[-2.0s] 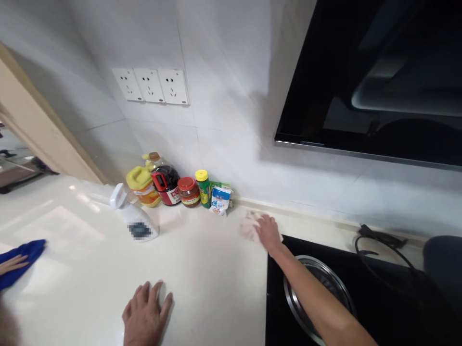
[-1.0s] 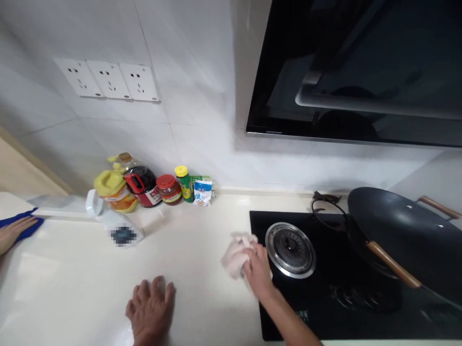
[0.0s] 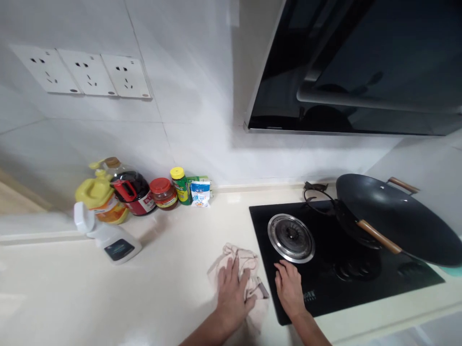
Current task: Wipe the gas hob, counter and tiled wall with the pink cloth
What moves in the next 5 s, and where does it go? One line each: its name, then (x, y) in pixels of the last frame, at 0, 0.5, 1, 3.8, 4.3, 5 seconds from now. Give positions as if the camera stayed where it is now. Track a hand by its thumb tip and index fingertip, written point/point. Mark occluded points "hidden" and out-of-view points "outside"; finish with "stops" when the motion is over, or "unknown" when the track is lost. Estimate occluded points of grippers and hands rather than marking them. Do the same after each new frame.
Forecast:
pink cloth: (240, 279) (239, 227) (248, 260) (200, 225) (200, 227) (179, 254)
left hand: (251, 297)/(249, 271) (250, 229)/(248, 217) (257, 263)/(258, 255) (208, 223)/(205, 218) (207, 226)/(204, 221) (191, 256)/(186, 242)

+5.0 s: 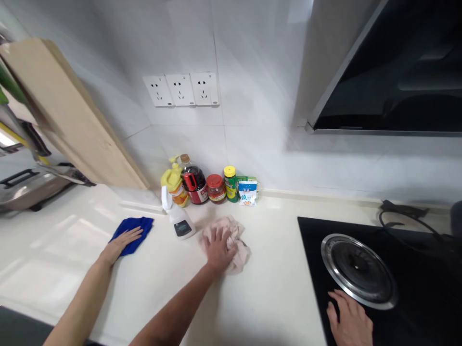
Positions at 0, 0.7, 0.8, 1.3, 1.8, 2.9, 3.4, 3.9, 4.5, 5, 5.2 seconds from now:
pink cloth: (224, 243) (218, 269) (231, 251) (278, 224) (300, 301) (207, 337) (199, 305) (277, 289) (284, 238) (300, 263) (309, 325)
left hand: (235, 248)/(231, 234) (228, 272)/(224, 251) (242, 255)/(238, 237) (290, 228)/(285, 217) (317, 316)/(312, 292) outside/(212, 315) (211, 297)/(202, 277) (292, 297)/(284, 272) (293, 241)/(291, 229) (311, 267)/(307, 252) (329, 345)/(322, 314)
right hand: (332, 305)/(329, 296) (332, 304)/(329, 295) (332, 303)/(328, 294) (333, 300)/(328, 293) (352, 305)/(342, 296) outside outside outside outside outside outside

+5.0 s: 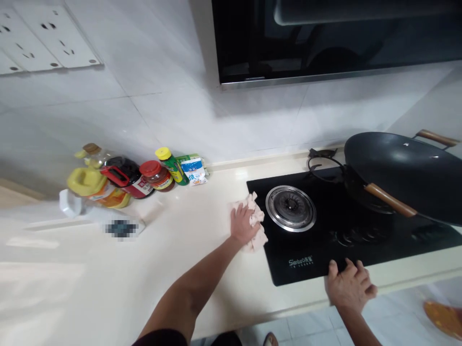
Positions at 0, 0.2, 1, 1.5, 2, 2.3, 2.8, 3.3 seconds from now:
pink cloth: (250, 223) (258, 267) (138, 332) (142, 328) (272, 291) (294, 287) (301, 291) (302, 286)
left hand: (258, 223)/(254, 212) (271, 275)/(267, 255) outside/(145, 320) (145, 343)/(149, 319) (272, 302)/(279, 286) (299, 298)/(307, 281) (284, 309)/(294, 294) (248, 252)/(245, 238)
right hand: (335, 262)/(346, 259) (336, 262)/(346, 259) (337, 262)/(347, 258) (348, 290)/(344, 274) outside outside (311, 291)/(290, 287) (324, 276)/(329, 299)

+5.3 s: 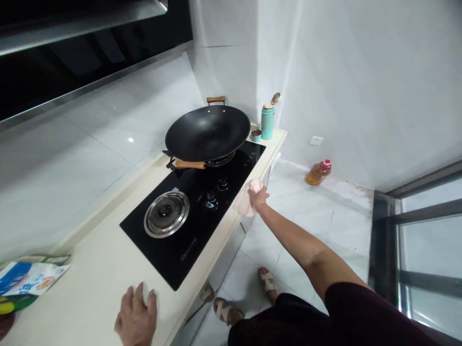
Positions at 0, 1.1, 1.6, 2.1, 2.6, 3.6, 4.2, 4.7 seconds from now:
pink cloth: (251, 199) (200, 266) (250, 180) (229, 184) (209, 188) hidden (239, 205) (232, 188)
left hand: (149, 292)/(142, 284) (148, 299)/(143, 290) (152, 300)/(146, 290) stops
right hand: (250, 189)/(261, 185) (198, 303)/(188, 283) (244, 177)/(245, 173) unknown

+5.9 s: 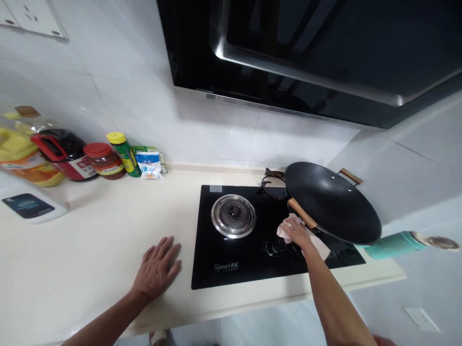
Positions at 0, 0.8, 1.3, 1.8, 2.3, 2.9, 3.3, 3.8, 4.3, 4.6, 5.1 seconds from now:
pink cloth: (299, 235) (257, 288) (296, 250) (290, 260) (262, 281) (263, 238) (233, 276) (234, 283) (222, 275) (207, 248) (207, 249)
right hand: (284, 224)/(283, 223) (251, 294)/(248, 292) (300, 241)/(302, 225) (287, 243)/(283, 237) (255, 256)/(253, 250) (258, 213)/(264, 205) (229, 249)/(230, 236) (240, 265)/(232, 249) (221, 260)/(214, 250) (199, 229)/(195, 220) (250, 238)/(252, 232)

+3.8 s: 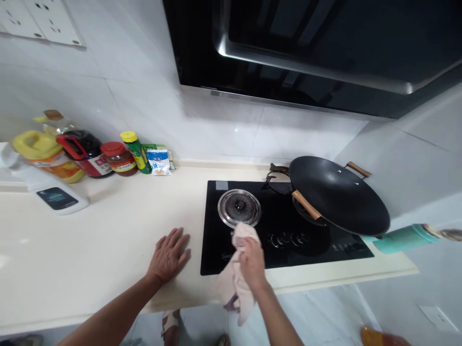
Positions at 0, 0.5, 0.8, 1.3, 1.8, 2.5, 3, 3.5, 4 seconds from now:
pink cloth: (240, 271) (228, 264) (213, 240) (214, 240) (214, 224) (210, 221) (205, 250) (195, 220) (194, 225)
left hand: (187, 250)/(188, 236) (186, 250)/(188, 237) (185, 252)/(187, 238) (185, 250)/(185, 232) (224, 234)/(224, 216) (217, 232)/(219, 218) (204, 271)/(208, 260) (183, 194)/(193, 204) (183, 235)/(192, 223)
right hand: (245, 255)/(238, 240) (227, 250)/(220, 241) (206, 221)/(202, 213) (255, 230)/(257, 225) stops

